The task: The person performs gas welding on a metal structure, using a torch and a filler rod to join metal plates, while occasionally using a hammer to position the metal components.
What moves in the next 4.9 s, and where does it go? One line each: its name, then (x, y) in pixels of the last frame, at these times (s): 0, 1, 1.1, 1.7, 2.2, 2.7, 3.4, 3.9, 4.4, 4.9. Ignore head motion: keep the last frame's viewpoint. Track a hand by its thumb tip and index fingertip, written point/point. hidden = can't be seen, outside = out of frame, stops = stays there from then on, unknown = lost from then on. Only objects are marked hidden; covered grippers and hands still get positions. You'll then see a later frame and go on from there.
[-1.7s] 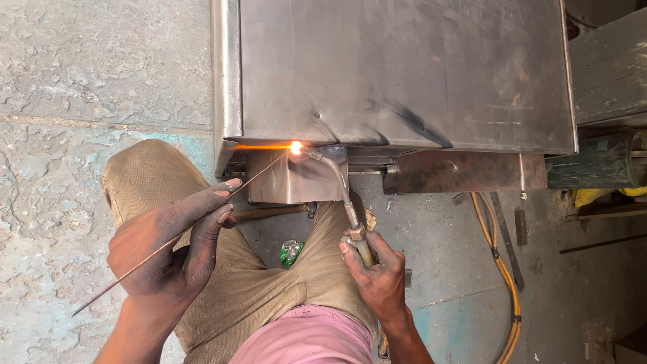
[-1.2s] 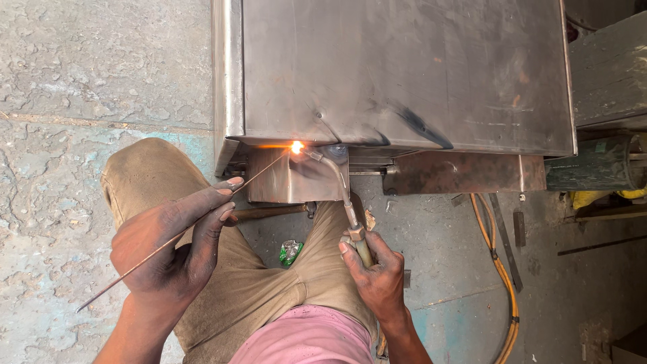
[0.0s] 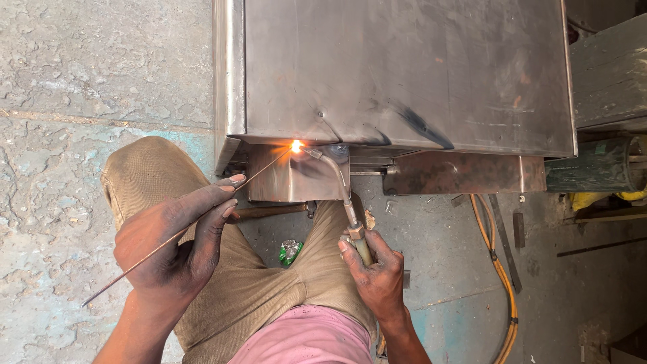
left hand: (227, 198)/(218, 189) (229, 197)/(224, 186) (232, 197)/(224, 188) (233, 201)/(224, 188) (234, 199)/(225, 187) (207, 204)/(195, 195) (77, 270)/(88, 255) (129, 248)/(144, 237) (80, 240)/(97, 232) (85, 228)/(109, 233)

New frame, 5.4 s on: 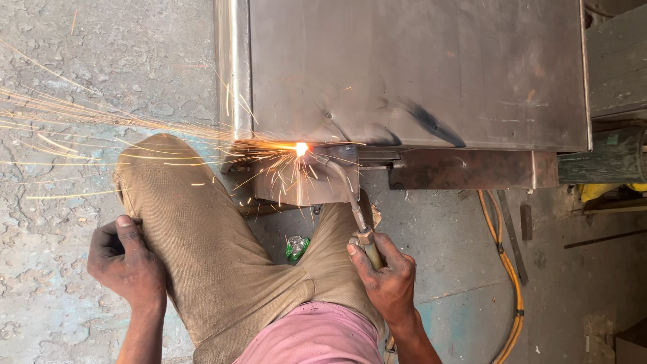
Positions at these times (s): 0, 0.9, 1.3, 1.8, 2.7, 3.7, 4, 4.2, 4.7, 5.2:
gas welding torch: (364, 232) (455, 171) (459, 163) (416, 160) (374, 152) (374, 146) (373, 144) (373, 141) (378, 143) (403, 171)
ball-peen hammer with wooden handle: (280, 208) (280, 208) (280, 208) (280, 208) (280, 208) (280, 208) (271, 229) (252, 254) (326, 254) (338, 254)
small rectangular metal plate: hidden (257, 319) (257, 319) (305, 221) (326, 177) (310, 169) (304, 169) (303, 166) (300, 167) (286, 160)
left hand: (123, 218)/(137, 231) (265, 249)/(261, 245) (250, 291)/(246, 270) (317, 217)/(267, 222) (344, 178)/(300, 185) (285, 216)/(283, 198) (276, 216)/(270, 210) (270, 244)/(253, 247) (315, 241)/(287, 236) (323, 225)/(297, 225)
right hand: (352, 248)/(360, 237) (437, 176)/(443, 175) (446, 169)/(445, 164) (401, 182)/(405, 166) (344, 180)/(366, 157) (335, 175)/(361, 152) (336, 175)/(361, 151) (337, 173)/(363, 149) (339, 178)/(365, 154) (387, 189)/(395, 175)

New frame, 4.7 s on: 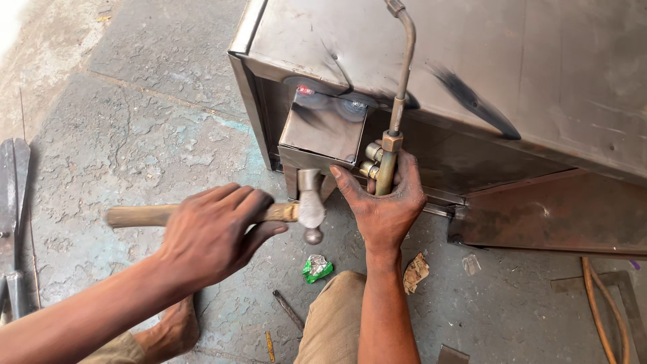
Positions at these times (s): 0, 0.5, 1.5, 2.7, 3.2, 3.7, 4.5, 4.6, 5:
gas welding torch: (392, 138) (416, 174) (397, 264) (396, 263) (399, 266) (399, 265) (410, 265) (425, 273) (373, 263)
ball-peen hammer with wooden handle: (243, 213) (248, 218) (171, 151) (166, 146) (165, 146) (166, 145) (158, 148) (146, 153) (111, 156)
small rectangular metal plate: (314, 163) (291, 147) stops
left hand: (282, 229)/(256, 214) (293, 212)/(270, 206) (280, 205)/(274, 198) (280, 206)/(273, 202) (279, 208)/(274, 202) (279, 209)/(274, 202) (279, 209)/(274, 204) (276, 210)/(273, 203) (265, 205)/(266, 200)
right hand: (335, 169)/(376, 150) (388, 193)/(405, 178) (375, 284)/(385, 279) (374, 284)/(386, 276) (377, 284)/(389, 280) (376, 284)/(388, 278) (384, 284)/(396, 275) (392, 292)/(405, 280) (348, 288)/(363, 273)

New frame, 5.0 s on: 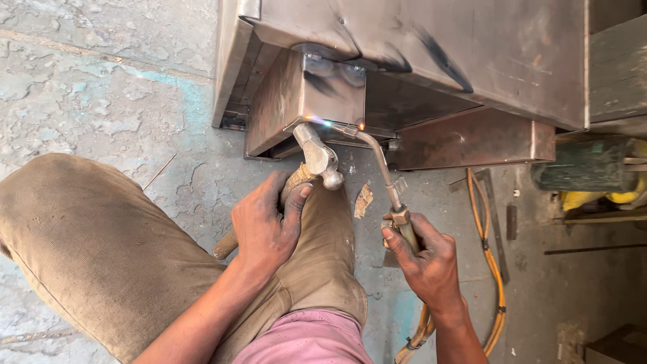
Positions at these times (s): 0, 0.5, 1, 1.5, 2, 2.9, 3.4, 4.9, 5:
gas welding torch: (398, 210) (386, 203) (388, 202) (389, 200) (387, 207) (389, 205) (387, 203) (425, 184) (437, 185)
ball-peen hammer with wooden handle: (284, 195) (280, 190) (279, 186) (279, 182) (279, 188) stops
left hand: (307, 185)/(294, 179) (303, 181)/(290, 181) (303, 178)/(291, 179) (299, 175)/(289, 173) (300, 181)/(291, 181) stops
right hand: (385, 232)/(390, 218) (373, 227)/(381, 213) (374, 225)/(384, 214) (376, 222)/(383, 207) (375, 228)/(381, 216) (376, 227)/(383, 212) (375, 225)/(382, 213) (392, 218)/(406, 195) (405, 217)/(420, 197)

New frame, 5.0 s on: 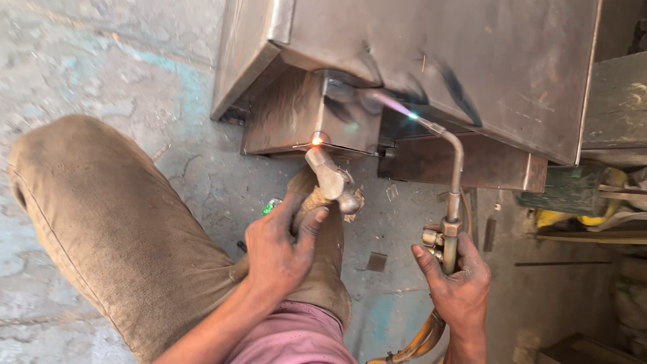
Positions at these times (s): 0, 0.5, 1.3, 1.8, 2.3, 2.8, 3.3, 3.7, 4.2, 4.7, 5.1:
gas welding torch: (452, 222) (490, 230) (400, 216) (373, 199) (363, 190) (362, 189) (357, 190) stops
ball-peen hammer with wooden handle: (300, 212) (282, 200) (298, 174) (286, 163) (286, 162) (298, 168) stops
left hand: (325, 210)/(308, 198) (313, 213)/(294, 191) (337, 179)/(301, 166) (313, 166)/(284, 165) (316, 166)/(286, 166) (321, 167)/(296, 170) stops
right hand: (418, 249)/(434, 232) (450, 250)/(461, 239) (388, 231)/(383, 229) (363, 221)/(363, 208) (354, 212)/(354, 200) stops

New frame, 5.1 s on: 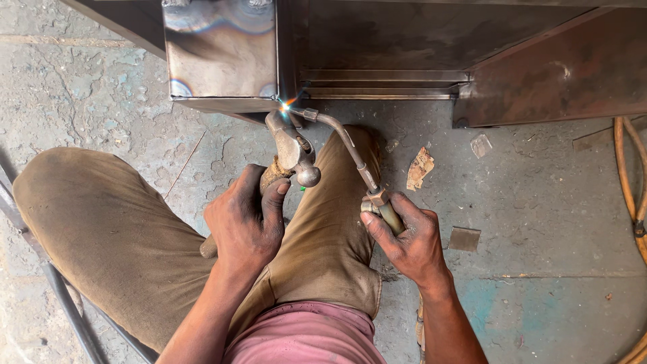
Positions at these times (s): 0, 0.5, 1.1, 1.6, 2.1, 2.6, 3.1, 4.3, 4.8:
gas welding torch: (376, 192) (375, 192) (374, 194) (374, 194) (372, 196) (372, 197) (371, 194) (420, 182) (428, 178)
ball-peen hammer with wooden handle: (265, 185) (265, 186) (264, 185) (263, 185) (262, 186) (263, 187) (263, 186) (245, 197) (247, 180)
left hand: (286, 179)/(266, 187) (285, 180)/(265, 188) (285, 180)/(265, 187) (282, 181)/(266, 184) (283, 181)/(265, 188) (284, 183)/(265, 187) (284, 182)/(265, 186) (263, 192)/(244, 183) (257, 184)/(249, 159)
right hand: (366, 215)/(371, 203) (365, 215)/(370, 204) (364, 216)/(371, 203) (366, 216)/(372, 204) (364, 217)/(370, 205) (364, 216)/(370, 205) (363, 216)/(369, 205) (405, 204)/(411, 200) (412, 198)/(422, 195)

